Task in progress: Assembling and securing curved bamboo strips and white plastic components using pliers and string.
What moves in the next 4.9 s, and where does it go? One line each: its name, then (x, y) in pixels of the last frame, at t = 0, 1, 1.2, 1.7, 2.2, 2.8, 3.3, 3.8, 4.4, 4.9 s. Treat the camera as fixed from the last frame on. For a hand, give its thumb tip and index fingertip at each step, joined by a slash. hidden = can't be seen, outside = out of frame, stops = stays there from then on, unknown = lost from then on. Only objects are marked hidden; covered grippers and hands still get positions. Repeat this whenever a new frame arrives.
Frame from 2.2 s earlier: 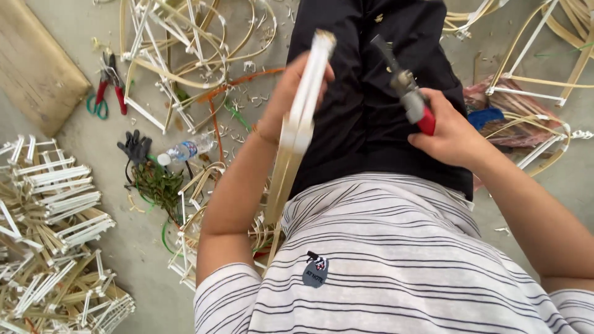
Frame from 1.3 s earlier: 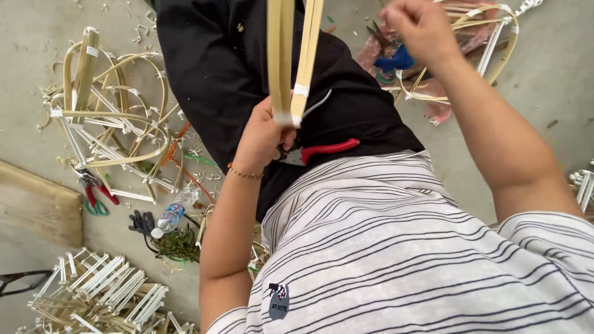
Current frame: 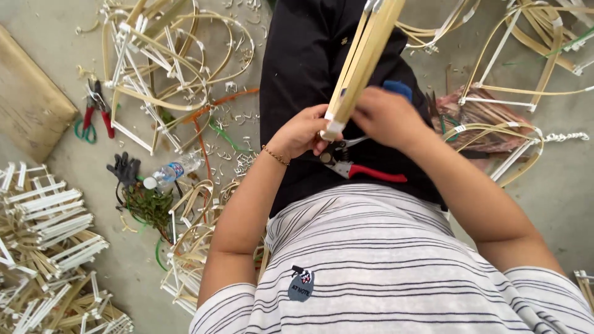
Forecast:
curved bamboo frame with white crossbars: (364, 60) (353, 102) (293, 76) (349, 80) (353, 68) (291, 90) (298, 94) (212, 33) (191, 64) (191, 72)
blue cloth: (397, 90) (355, 81) (326, 106) (314, 81) (331, 69) (421, 112) (474, 128) stops
green-handled scissors: (440, 122) (440, 122) (440, 122) (440, 122) (440, 122) (440, 122) (440, 122) (440, 122) (433, 115) (423, 119)
left hand: (333, 116)/(340, 115) (281, 129)/(284, 108) (228, 113)/(211, 90) (296, 141)/(308, 118) (301, 138)/(311, 119) (237, 94)/(211, 57) (240, 102)/(235, 74) (125, 97)/(120, 76) (98, 104)/(127, 93) (140, 98)/(167, 79)
right hand: (354, 114)/(350, 102) (353, 39)/(351, 58) (326, 93)/(315, 89) (314, 81)/(311, 77) (328, 60)/(353, 46) (419, 107)/(429, 95) (448, 123)/(454, 120) (426, 139)/(427, 139) (414, 128)/(426, 123) (421, 130)/(439, 115)

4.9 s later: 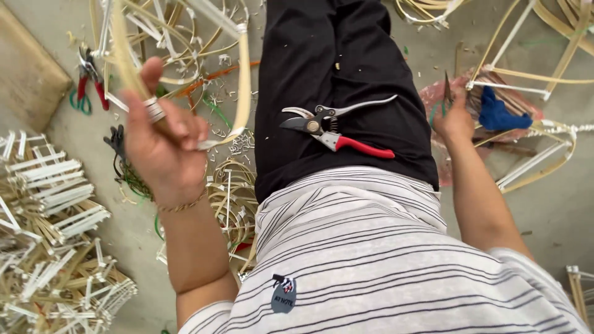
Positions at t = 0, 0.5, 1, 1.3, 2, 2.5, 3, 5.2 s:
curved bamboo frame with white crossbars: (181, 65) (258, 62) (256, 63) (245, 61) (306, 72) (279, 65) (279, 63) (302, 90)
green-handled scissors: (444, 104) (369, 148) (297, 163) (294, 155) (454, 109) (417, 78) stops
curly white plastic binding strip: (577, 128) (577, 128) (577, 128) (577, 128) (577, 128) (577, 128) (577, 128) (292, 69)
left hand: (126, 98)/(155, 74) (229, 85)/(257, 56) (242, 105)/(262, 77) (263, 117)/(273, 92) (306, 91)/(309, 105) (321, 99)/(314, 104) (314, 119)/(313, 117) (252, 146)/(266, 157)
right hand: (439, 112)/(459, 95) (389, 133)/(363, 133) (317, 133)/(296, 165) (296, 131)/(312, 164) (441, 130)/(450, 132) (477, 132)/(482, 131) (495, 139)/(500, 142) (295, 122)/(267, 98)

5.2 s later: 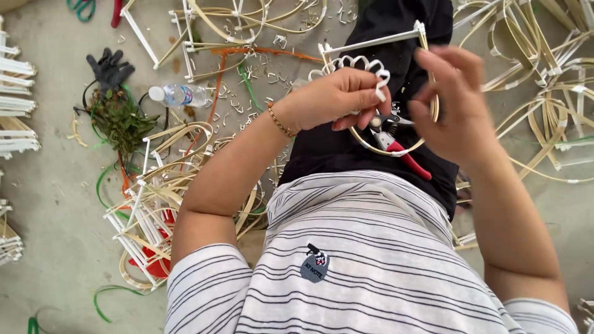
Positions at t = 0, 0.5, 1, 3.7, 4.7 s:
curly white plastic binding strip: (357, 67) (397, 88) (391, 67) (423, 66) (422, 26)
left hand: (383, 95)/(384, 114) (252, 92)/(249, 107) (222, 40)/(231, 53) (450, 38)/(449, 49) (513, 52)/(507, 53)
right hand: (420, 98)/(426, 58) (494, 87)/(489, 86) (463, 75)/(452, 83) unknown

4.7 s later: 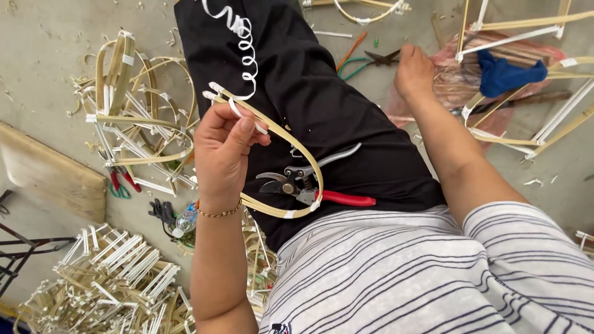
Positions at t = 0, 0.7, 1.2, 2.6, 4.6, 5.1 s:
green-handled scissors: (371, 61) (415, 44) (340, 137) (318, 184) (339, 171) (339, 171)
curly white plastic binding strip: (243, 46) (216, 76) (200, 143) (201, 137) (201, 125) (240, 108)
left hand: (244, 116)/(246, 114) (241, 118)/(248, 116) (242, 159)/(258, 159) (251, 155)/(260, 153) unknown
right hand: (404, 61)/(406, 53) (466, 31)/(463, 35) (393, 88)/(406, 90) (305, 199)/(317, 175) (421, 45)/(423, 37) (487, 68)/(488, 82)

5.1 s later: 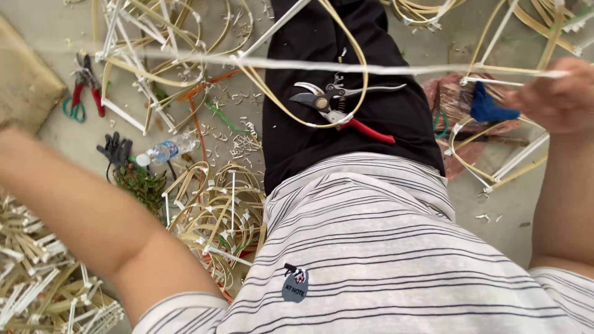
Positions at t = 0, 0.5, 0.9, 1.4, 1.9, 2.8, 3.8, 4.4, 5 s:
curved bamboo frame with white crossbars: (306, 60) (282, 64) (353, 68) (314, 69) (334, 80) (351, 70) (338, 71) (338, 67) (348, 66)
curly white plastic binding strip: (306, 65) (308, 53) (310, 39) (314, 14) (328, 37) outside (348, 44) (341, 42) (342, 33)
right hand: (541, 83)/(536, 96) (547, 26)/(543, 21) outside (339, 19)/(339, 17) (358, 39)/(358, 41) outside (352, 78)/(354, 84) (350, 74)/(355, 77) (366, 53)/(375, 45)

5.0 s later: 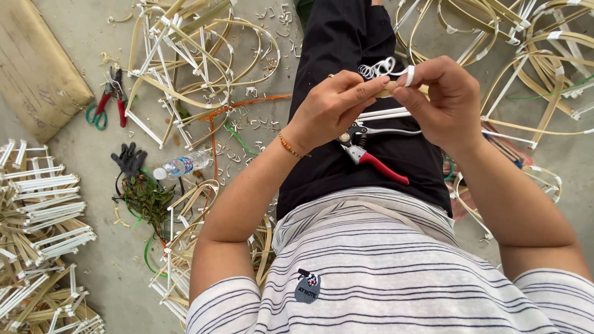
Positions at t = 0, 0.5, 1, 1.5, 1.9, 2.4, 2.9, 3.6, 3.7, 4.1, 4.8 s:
curved bamboo frame with white crossbars: (390, 97) (398, 106) (399, 126) (386, 120) (380, 111) (388, 116) (397, 123) (408, 114) (408, 115) (399, 127) (390, 121)
curly white plastic binding strip: (382, 70) (357, 73) (360, 79) (366, 84) (364, 95) (367, 118) (387, 81) (421, 64) (432, 57) (425, 75) (409, 112)
left hand: (373, 101)/(387, 79) (376, 114)/(381, 90) (374, 127)/(377, 123) (368, 118)/(365, 126) (369, 108)/(366, 117) (373, 109)/(368, 120) (381, 133)/(373, 115) (379, 123)/(397, 106) (380, 123)/(400, 107) (372, 131)/(388, 117) (378, 129)/(388, 116)
right hand: (401, 89)/(411, 83) (372, 84)/(373, 86) (364, 108)/(369, 114) (387, 116)/(385, 126) (365, 131)/(355, 127) (372, 157)/(368, 151) (397, 68)/(407, 72) (452, 19)/(449, 27) (473, 20)/(467, 26) unknown

